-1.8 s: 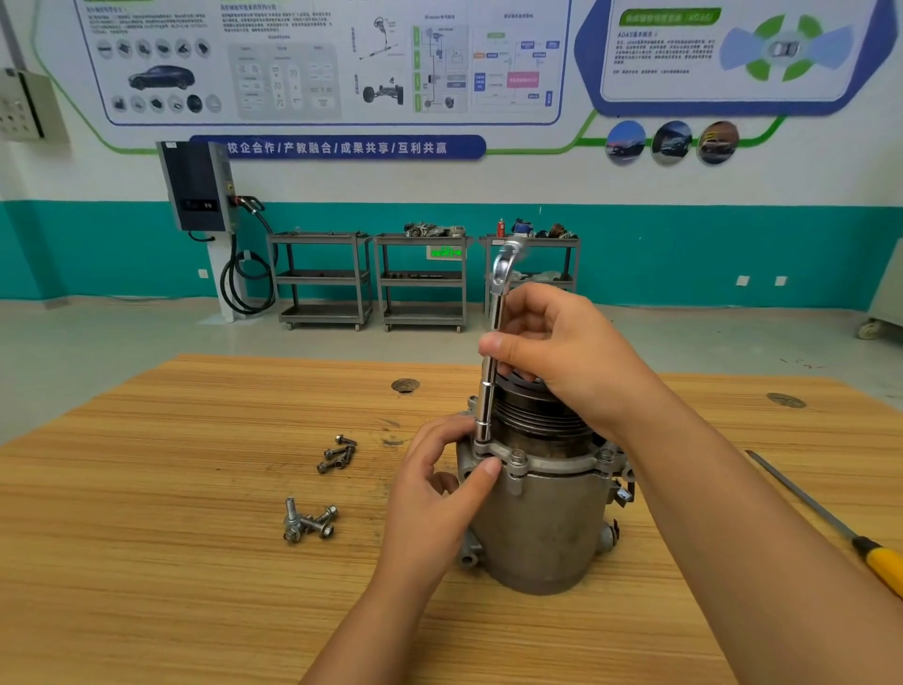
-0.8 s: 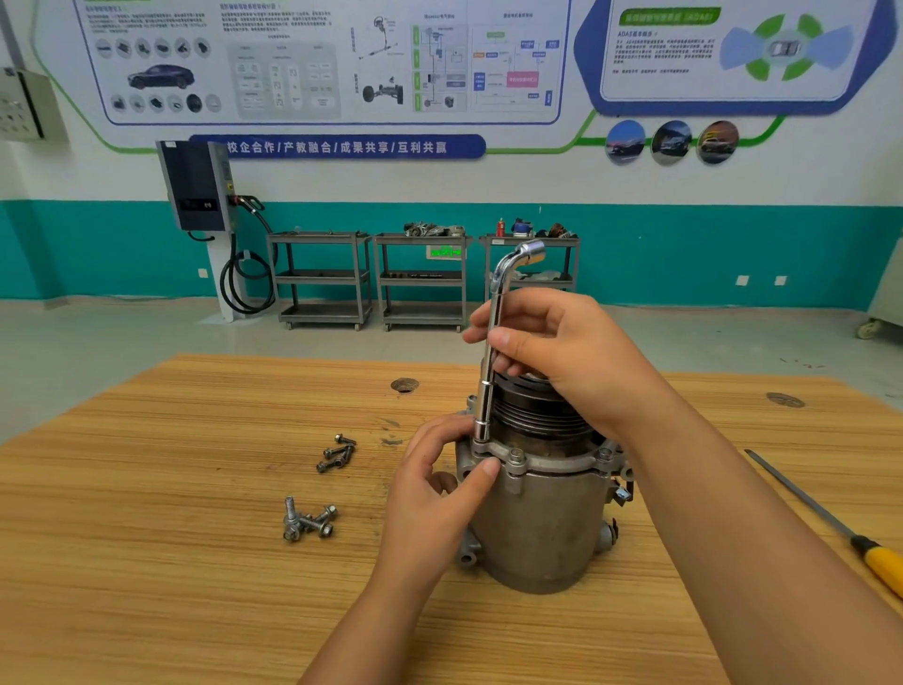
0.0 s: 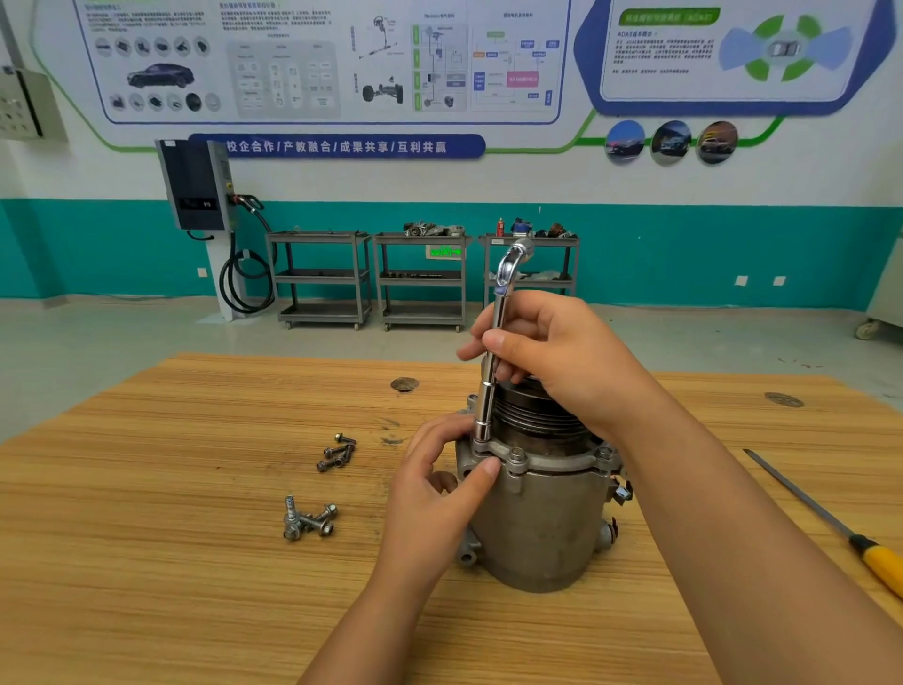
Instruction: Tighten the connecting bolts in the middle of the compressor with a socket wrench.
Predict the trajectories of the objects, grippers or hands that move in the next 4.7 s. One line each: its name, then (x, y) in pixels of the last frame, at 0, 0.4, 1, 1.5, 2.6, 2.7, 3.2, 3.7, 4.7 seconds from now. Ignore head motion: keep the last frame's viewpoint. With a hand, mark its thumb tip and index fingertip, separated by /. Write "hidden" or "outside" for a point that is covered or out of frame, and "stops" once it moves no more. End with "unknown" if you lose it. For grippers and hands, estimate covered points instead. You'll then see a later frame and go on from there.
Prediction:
chrome L-shaped socket wrench: (495, 332) (498, 333) (497, 334) (485, 337) (689, 354) (682, 405) (672, 457) (665, 459) (662, 459)
left hand: (499, 458)/(495, 420) (499, 458)/(495, 417) (501, 458)/(496, 420) (500, 456)/(493, 416) (498, 459)/(493, 417) (499, 463)/(494, 418) (350, 440)/(358, 426) (344, 447)/(352, 445) (660, 370)/(668, 371)
right hand: (482, 332)/(469, 329) (466, 337)/(489, 331) (481, 333)/(470, 331) (474, 339)/(469, 332) (702, 327)/(674, 331) (694, 385)/(668, 387) (681, 433)/(661, 433) (677, 431)/(654, 433) (672, 430)/(646, 432)

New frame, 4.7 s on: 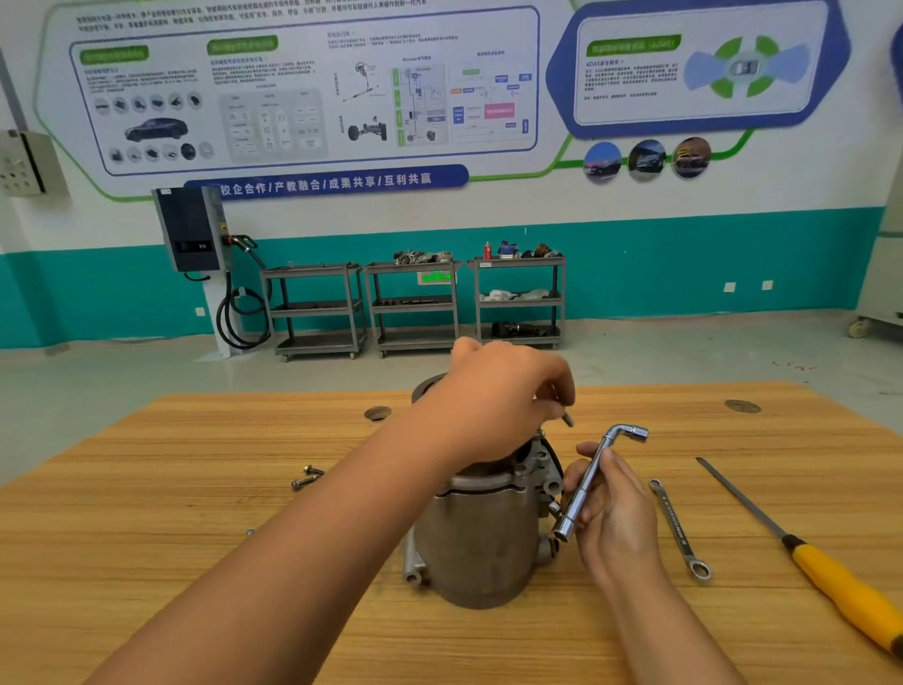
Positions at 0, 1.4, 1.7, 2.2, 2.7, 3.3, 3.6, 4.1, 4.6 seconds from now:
chrome L-shaped socket wrench: (591, 473) (598, 467) (598, 455) (641, 368) (566, 354) (539, 350) (535, 353) (544, 354) (544, 355)
short steel bolt: (566, 417) hidden (543, 447) (543, 447) (543, 447) hidden hidden hidden hidden
left hand: (564, 391)/(573, 391) (526, 405)/(547, 358) (381, 470)/(377, 435) (481, 529)/(397, 442) stops
right hand: (601, 444)/(575, 448) (614, 437)/(582, 434) (607, 437)/(590, 409) (618, 376)/(609, 365) (552, 364)/(544, 355) (525, 362)/(527, 376) (519, 357)/(518, 335) (519, 365)/(527, 351) (536, 357)/(522, 351)

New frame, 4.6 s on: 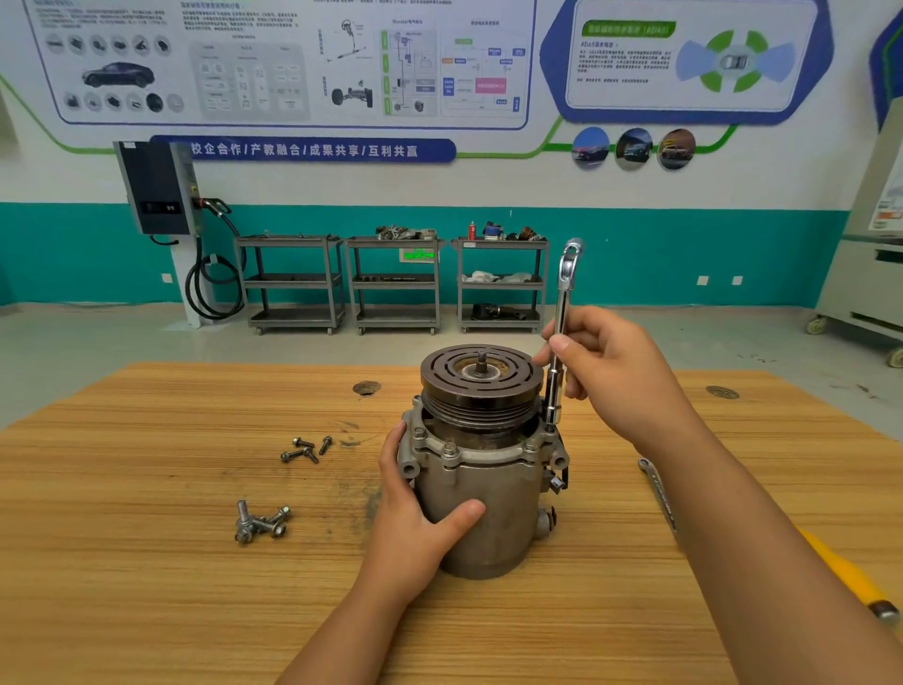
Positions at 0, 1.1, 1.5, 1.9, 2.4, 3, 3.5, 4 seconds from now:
right hand: (551, 332)/(538, 325) (560, 352)/(542, 341) (537, 337)/(534, 322) (538, 337)/(550, 335) (547, 344)/(557, 342) (548, 338)/(536, 328) (559, 350)/(536, 335) (545, 351)/(541, 339)

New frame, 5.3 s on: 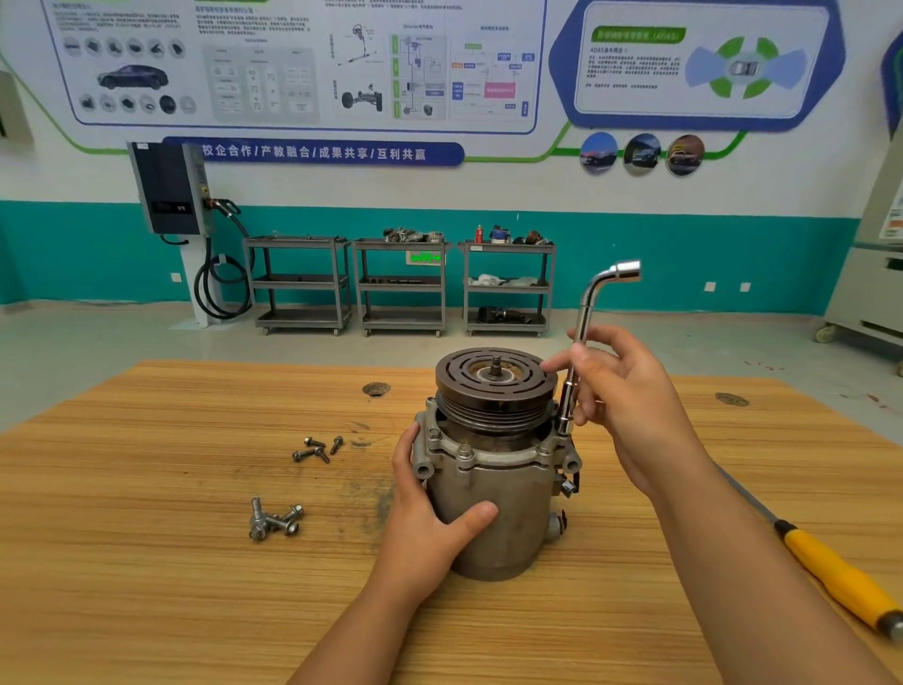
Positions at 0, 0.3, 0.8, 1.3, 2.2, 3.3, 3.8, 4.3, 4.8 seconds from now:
chrome L-shaped socket wrench: (580, 342) (571, 341) (573, 343) (570, 347) (577, 345) (585, 350) (580, 347) (660, 288) (584, 420)
left hand: (501, 506)/(417, 414) (502, 505)/(418, 414) (502, 505)/(418, 414) (503, 507)/(417, 414) (501, 507)/(418, 413) (501, 507)/(416, 413) (499, 505)/(417, 414) (498, 504)/(416, 414) (519, 520)/(432, 437)
right hand: (570, 345)/(567, 331) (555, 353)/(567, 345) (568, 358)/(548, 354) (573, 362)/(548, 346) (543, 362)/(560, 364) (554, 358)/(559, 359) (565, 353)/(561, 344) (632, 285)/(632, 292) (579, 401)/(551, 410)

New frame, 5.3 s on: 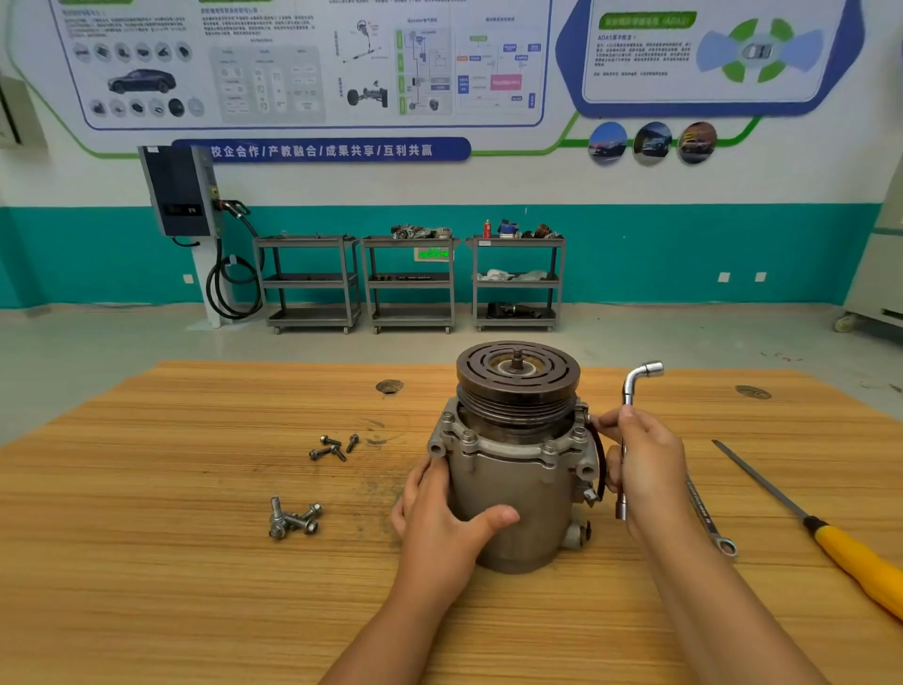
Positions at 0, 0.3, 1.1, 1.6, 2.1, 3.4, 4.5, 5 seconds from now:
chrome L-shaped socket wrench: (625, 431) (643, 457) (639, 480) (637, 472) (616, 490) (625, 495) (617, 486) (635, 395)
left hand: (520, 505)/(457, 439) (475, 489)/(436, 427) (538, 542)/(462, 420) (476, 523)/(440, 442) (381, 412)/(384, 416) (494, 387)/(491, 377) (565, 453)/(519, 383) (518, 482)/(448, 413)
right hand: (625, 408)/(598, 421) (640, 441)/(604, 446) (632, 487)/(594, 485) (627, 475)/(594, 477) (615, 454)/(601, 467) (633, 455)/(618, 466) (624, 448)/(594, 440) (634, 382)/(616, 365)

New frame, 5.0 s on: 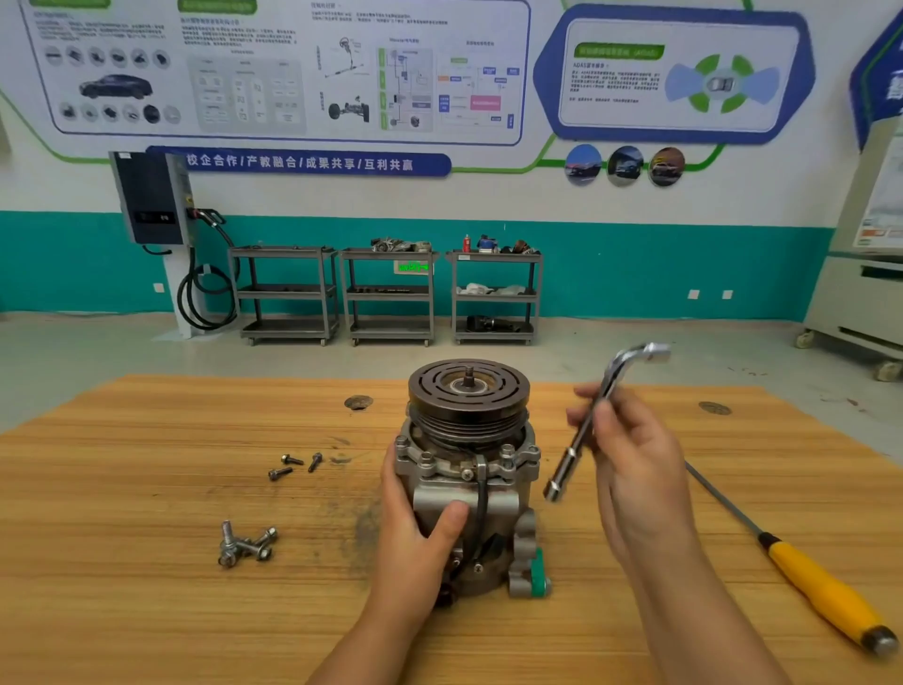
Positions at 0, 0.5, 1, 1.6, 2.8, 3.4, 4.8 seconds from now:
chrome L-shaped socket wrench: (590, 417) (525, 357) (520, 357) (526, 365) (523, 359) (528, 365) (520, 366)
right hand: (589, 403)/(570, 386) (516, 336)/(506, 329) (505, 327)/(510, 329) (520, 352)/(496, 346) (508, 379)/(489, 373) (517, 377)/(493, 366) (512, 369)/(496, 358)

